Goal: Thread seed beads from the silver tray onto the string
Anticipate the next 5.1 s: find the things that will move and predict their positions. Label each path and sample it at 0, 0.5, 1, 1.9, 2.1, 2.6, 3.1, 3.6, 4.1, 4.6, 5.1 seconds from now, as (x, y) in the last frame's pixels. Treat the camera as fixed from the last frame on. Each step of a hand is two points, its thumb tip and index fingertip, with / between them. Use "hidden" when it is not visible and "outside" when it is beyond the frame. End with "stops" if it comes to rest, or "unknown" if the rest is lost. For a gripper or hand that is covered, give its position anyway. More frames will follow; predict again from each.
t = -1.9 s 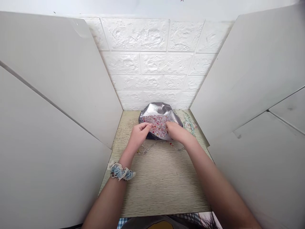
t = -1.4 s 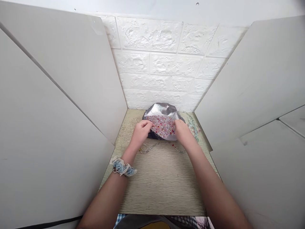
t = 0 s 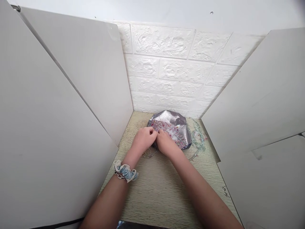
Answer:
left hand: (154, 133)/(151, 138) (153, 134)/(150, 138) (154, 133)/(152, 139) (154, 126)/(156, 129) (159, 127)/(162, 130) (159, 133)/(158, 137) (160, 131)/(163, 134) (157, 132)/(153, 135) (163, 131)/(161, 139) stops
right hand: (159, 138)/(155, 138) (181, 133)/(173, 129) (180, 133)/(174, 132) (172, 126)/(171, 129) (172, 128)/(170, 129) (174, 137)/(171, 138) (174, 141)/(171, 142) (172, 139)/(170, 141) (166, 130)/(166, 132) stops

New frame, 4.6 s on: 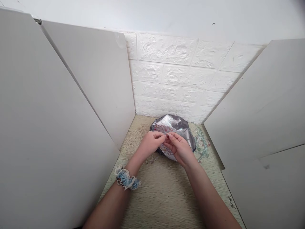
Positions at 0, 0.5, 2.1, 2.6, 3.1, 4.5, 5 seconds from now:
left hand: (166, 137)/(165, 144) (166, 137)/(166, 144) (162, 143)/(162, 146) (154, 138)/(155, 146) unknown
right hand: (169, 135)/(168, 136) (169, 135)/(169, 135) (190, 129)/(191, 131) (212, 130)/(210, 131) (192, 129)/(190, 131) (158, 144)/(161, 135) (171, 143)/(177, 136)

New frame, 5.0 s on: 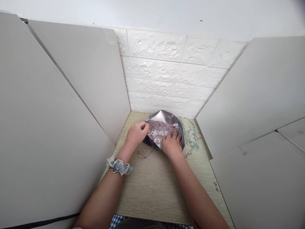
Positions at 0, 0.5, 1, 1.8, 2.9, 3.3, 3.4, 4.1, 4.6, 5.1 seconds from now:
left hand: (148, 126)/(147, 133) (150, 126)/(148, 134) (147, 125)/(146, 132) (148, 126)/(147, 133) (152, 126)/(153, 127) (155, 127)/(155, 131) (157, 128)/(158, 131) (160, 132)/(161, 136) stops
right hand: (164, 138)/(170, 131) (158, 141)/(149, 133) (157, 134)/(150, 130) (154, 138)/(152, 136) (156, 143)/(155, 145) (161, 131)/(160, 133) (163, 130)/(162, 130) stops

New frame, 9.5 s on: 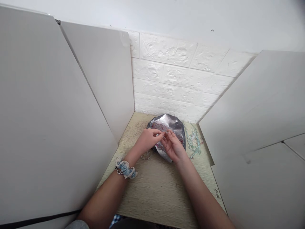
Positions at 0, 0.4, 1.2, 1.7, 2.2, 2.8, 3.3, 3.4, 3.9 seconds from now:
left hand: (163, 135)/(165, 138) (163, 136)/(165, 138) (163, 136)/(164, 140) (164, 135)/(165, 139) (168, 135)/(169, 140) (167, 140)/(164, 147) (150, 130)/(148, 138) (152, 131)/(151, 139) (153, 123)/(162, 128)
right hand: (168, 133)/(169, 132) (168, 133)/(169, 132) (166, 134)/(167, 132) (165, 134)/(165, 133) (170, 135)/(167, 135) (180, 132)/(178, 133) (217, 132)/(215, 132) (230, 134)/(226, 132) (179, 135)/(176, 136)

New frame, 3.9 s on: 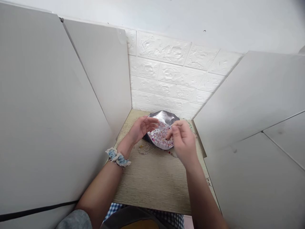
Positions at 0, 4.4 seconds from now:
left hand: (149, 118)/(158, 123) (157, 124)/(157, 127)

